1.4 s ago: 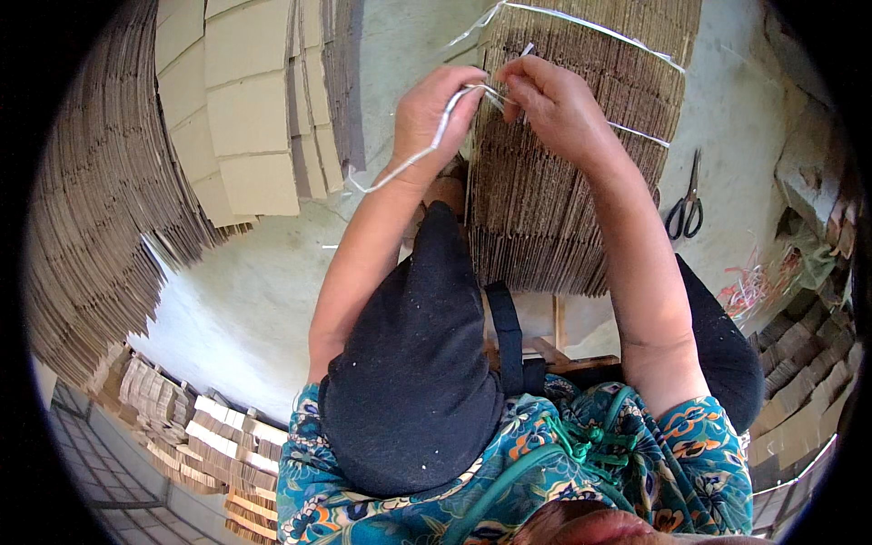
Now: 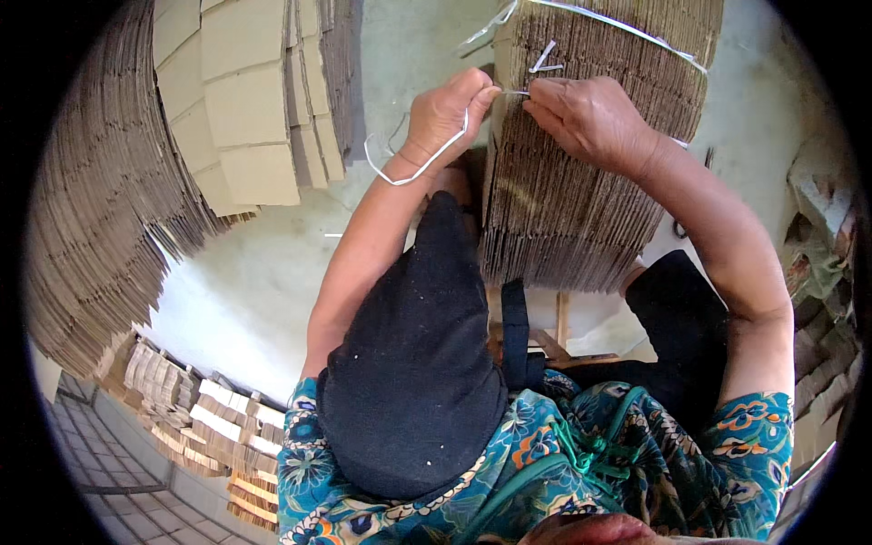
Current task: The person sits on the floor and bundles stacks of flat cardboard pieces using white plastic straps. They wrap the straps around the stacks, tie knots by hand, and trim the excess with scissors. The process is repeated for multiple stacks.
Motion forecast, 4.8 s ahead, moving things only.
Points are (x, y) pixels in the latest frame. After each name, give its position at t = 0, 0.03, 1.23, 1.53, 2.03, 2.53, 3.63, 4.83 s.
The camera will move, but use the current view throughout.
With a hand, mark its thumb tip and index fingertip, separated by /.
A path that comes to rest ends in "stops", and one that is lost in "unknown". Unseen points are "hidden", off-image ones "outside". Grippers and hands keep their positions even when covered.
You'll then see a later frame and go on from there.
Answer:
white plastic strap: (461, 134) (460, 133) (457, 130) (453, 91) (472, 99) (459, 103) (495, 135) (390, 56)
left hand: (495, 92)/(485, 90) (497, 92)/(487, 91) (490, 89)/(483, 87) (490, 84)/(493, 78) (498, 98)/(503, 86) (504, 96)/(502, 86) (489, 91)/(489, 87) (375, 30)/(418, 35)
right hand: (537, 110)/(547, 105) (533, 109)/(544, 105) (507, 82)/(508, 76) (510, 96)/(513, 93) (523, 96)/(521, 89) (520, 91)/(516, 84) (537, 100)/(541, 93) (695, 209)/(704, 201)

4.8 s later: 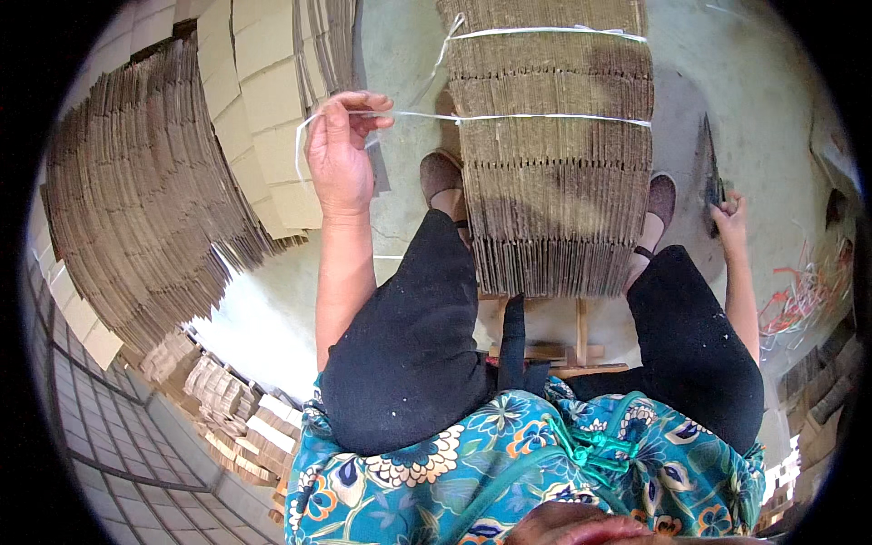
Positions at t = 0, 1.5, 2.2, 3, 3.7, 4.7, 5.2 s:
bundle of flat cardboard pieces: (552, 136) (552, 136) (552, 136) (538, 88) hidden (809, 421) (809, 421)
black-handled scissors: (714, 184) (698, 200) (795, 225) stops
white plastic strap: (347, 114) (383, 72) (775, 67) hidden hidden hidden (745, 36)
white plastic strap: hidden (782, 344) (782, 344) (782, 344) (782, 344) (782, 344) (728, 283)
left hand: (330, 101)/(366, 95) (446, 62)/(474, 94) (725, 69)/(709, 44) (433, 118)/(460, 121) unknown
right hand: (713, 203)/(723, 192) (694, 210)/(711, 199) (804, 79)/(793, 68) (614, 105)/(600, 125) unknown

